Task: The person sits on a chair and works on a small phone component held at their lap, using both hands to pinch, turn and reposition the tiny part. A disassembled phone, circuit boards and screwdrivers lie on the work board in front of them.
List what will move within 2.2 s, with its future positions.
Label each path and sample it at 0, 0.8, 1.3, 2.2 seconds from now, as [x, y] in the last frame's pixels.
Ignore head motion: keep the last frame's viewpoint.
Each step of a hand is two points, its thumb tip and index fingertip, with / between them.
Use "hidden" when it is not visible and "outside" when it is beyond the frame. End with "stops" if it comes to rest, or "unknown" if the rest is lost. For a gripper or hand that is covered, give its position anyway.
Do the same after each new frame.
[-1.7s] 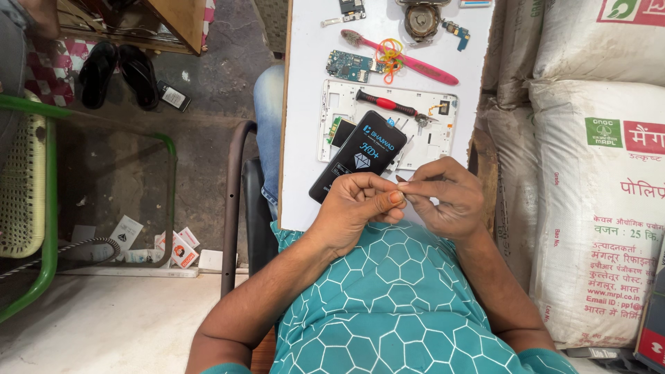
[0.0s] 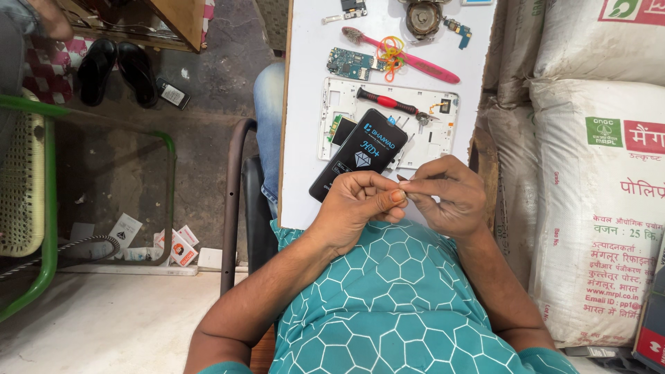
right hand: [403, 194]/[405, 182] [404, 192]/[405, 181] [426, 182]/[424, 168] [416, 191]/[415, 185]

